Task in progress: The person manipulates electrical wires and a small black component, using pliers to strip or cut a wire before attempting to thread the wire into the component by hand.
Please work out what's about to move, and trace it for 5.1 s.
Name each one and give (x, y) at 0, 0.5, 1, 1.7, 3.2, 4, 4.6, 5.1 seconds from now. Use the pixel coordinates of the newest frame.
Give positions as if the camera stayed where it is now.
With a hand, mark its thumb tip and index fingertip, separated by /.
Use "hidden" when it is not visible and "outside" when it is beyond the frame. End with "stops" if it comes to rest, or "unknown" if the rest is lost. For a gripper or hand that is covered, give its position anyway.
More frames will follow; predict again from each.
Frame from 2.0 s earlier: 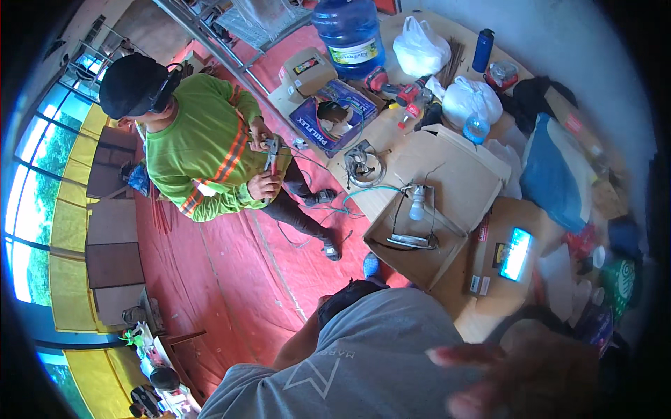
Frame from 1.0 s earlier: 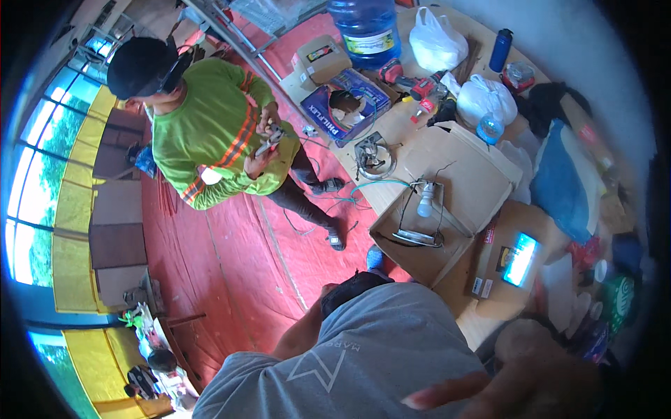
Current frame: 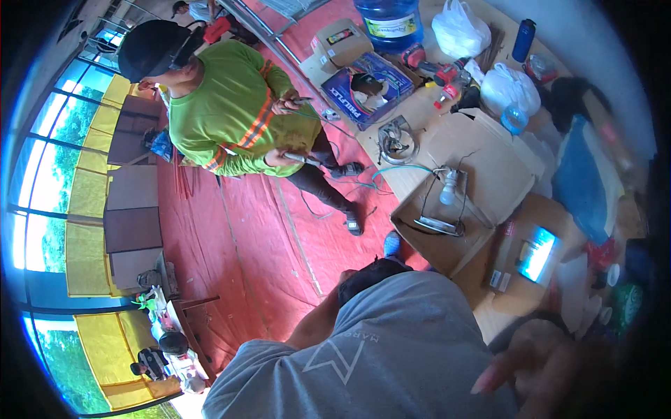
round metal light fixture with bulb socket: (445, 201) (445, 201) (445, 201) (445, 201) (445, 201) (444, 197) (442, 208) (440, 219)
green electrical wire: (396, 168) (396, 168) (396, 168) (396, 168) (396, 168) (396, 168) (394, 171) (410, 188)
left hand: (361, 279)/(361, 275) (360, 280)/(361, 275) (361, 279)/(361, 275) (359, 279)/(359, 275) (347, 267)/(348, 264) (386, 197)/(391, 195) (389, 185)/(390, 181) (413, 178)/(412, 161)

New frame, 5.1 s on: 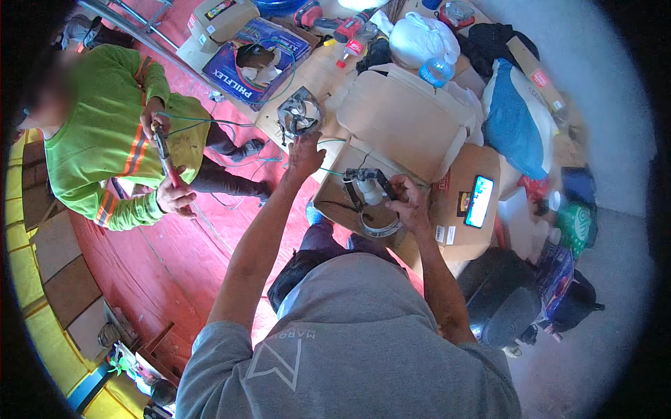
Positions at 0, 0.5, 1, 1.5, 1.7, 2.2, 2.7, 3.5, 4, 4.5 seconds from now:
round metal light fixture with bulb socket: (373, 199) (379, 181) (381, 193) stops
green electrical wire: (328, 171) (324, 175) (321, 207) (315, 224) (312, 230) (316, 205) (313, 220) (360, 183) (357, 200) (349, 193)
left hand: (323, 148)/(318, 130) (307, 163)/(300, 164) (293, 185)/(294, 187) (288, 193)/(292, 190) (284, 191)/(290, 191) (316, 158)/(310, 158) (287, 169)/(289, 172) (306, 201)/(309, 197) (406, 201)/(409, 189) (405, 196)/(410, 186)
right hand: (387, 201)/(390, 180) (393, 193)/(397, 175) (398, 203)/(398, 186) (403, 201)/(397, 182) (404, 198)/(394, 181) (417, 169)/(409, 156) (413, 161)/(408, 154) (408, 169)/(401, 162) (427, 184)/(421, 179) (442, 205)/(442, 196)

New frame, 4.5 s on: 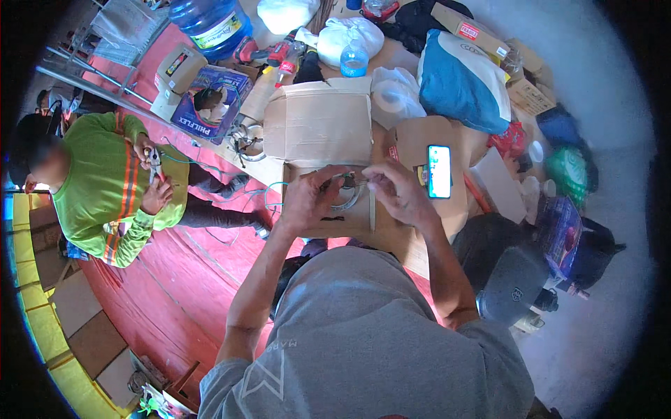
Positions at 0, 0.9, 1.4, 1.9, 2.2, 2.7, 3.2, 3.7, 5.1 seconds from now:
right hand: (371, 178)/(368, 170) (358, 176)/(355, 171) (355, 176)/(351, 174) (351, 173)/(348, 172) (351, 173)/(348, 173) (349, 167)/(347, 168) (349, 165)/(348, 166) (346, 172)/(346, 172) (359, 172)/(352, 172)

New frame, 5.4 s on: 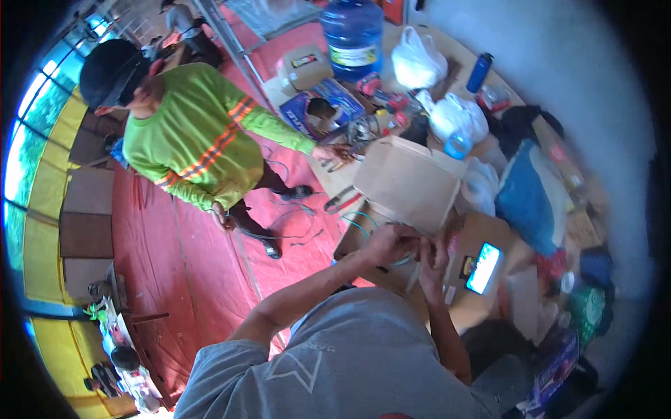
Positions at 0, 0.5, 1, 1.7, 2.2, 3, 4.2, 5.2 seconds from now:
red and black handled pliers: (344, 200) (344, 200) (344, 200) (344, 200) (339, 203) (353, 198) (431, 263) (421, 257)
left hand: (415, 242)/(420, 234) (410, 239)/(412, 236) (410, 252)/(411, 249) (403, 254)/(406, 249) (392, 281)/(403, 272) (403, 273)/(412, 263) (411, 238)/(409, 238) (413, 228)/(411, 231)
right hand: (424, 239)/(423, 240) (438, 231)/(441, 225) (419, 250)/(424, 245) (437, 226)/(431, 233) (335, 191)/(344, 197) (343, 183)/(343, 189) (424, 291)/(433, 270) (413, 282)/(421, 273)

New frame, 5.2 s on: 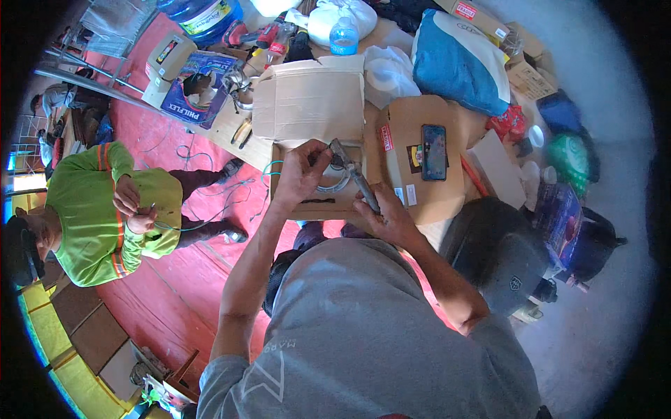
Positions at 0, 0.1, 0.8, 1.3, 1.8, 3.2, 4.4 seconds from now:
red and black handled pliers: (354, 174) (353, 174) (352, 167) (356, 179) (359, 177) (352, 179) (372, 195)
left hand: (328, 150)/(328, 153) (329, 150)/(328, 152) (328, 148)/(325, 154) (327, 152)/(328, 157) (328, 154)/(329, 161) (330, 158)/(329, 162) (340, 189)/(344, 181)
right hand: (358, 204)/(363, 190) (358, 204)/(364, 191) (374, 199)/(369, 175) (364, 215)/(347, 189) (374, 222)/(354, 198) (361, 217)/(358, 203) (391, 230)/(390, 227)

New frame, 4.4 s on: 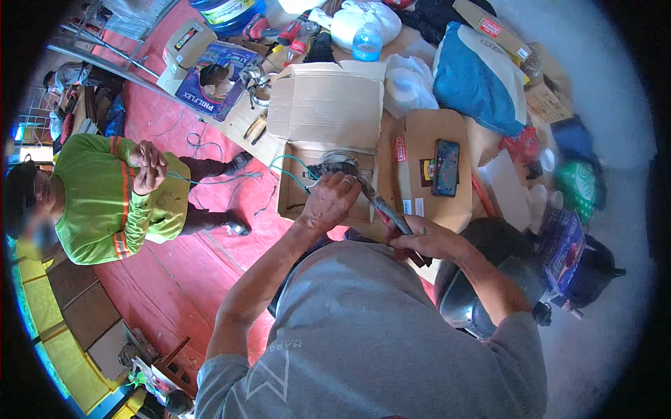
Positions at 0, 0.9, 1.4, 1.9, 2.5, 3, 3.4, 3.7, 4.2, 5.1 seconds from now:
red and black handled pliers: (382, 206) (396, 217) (387, 212) (376, 212) (374, 213) (374, 213) (374, 213) (374, 213) hidden hidden
cardboard box with hinged lid: (329, 147) (329, 147) (329, 147) (329, 147) (326, 145) (335, 155) (340, 165) (354, 195) (344, 189) (337, 149)
left hand: (349, 195)/(354, 187) (336, 155)/(337, 158) (344, 161)/(341, 155) (265, 133)/(266, 127) (278, 127)/(279, 123) (278, 154)/(284, 141) (293, 123)/(300, 116) (308, 120)/(321, 103) (303, 119)/(307, 113) (290, 159)/(293, 154)
right hand: (396, 241)/(395, 238) (390, 245)/(397, 222) (388, 226)/(397, 209) (398, 222)/(398, 212) (389, 145)/(404, 136) (413, 160)/(420, 150) (421, 184)/(428, 176) (426, 195)/(426, 187) (415, 188)/(416, 183) (395, 149)/(404, 144)

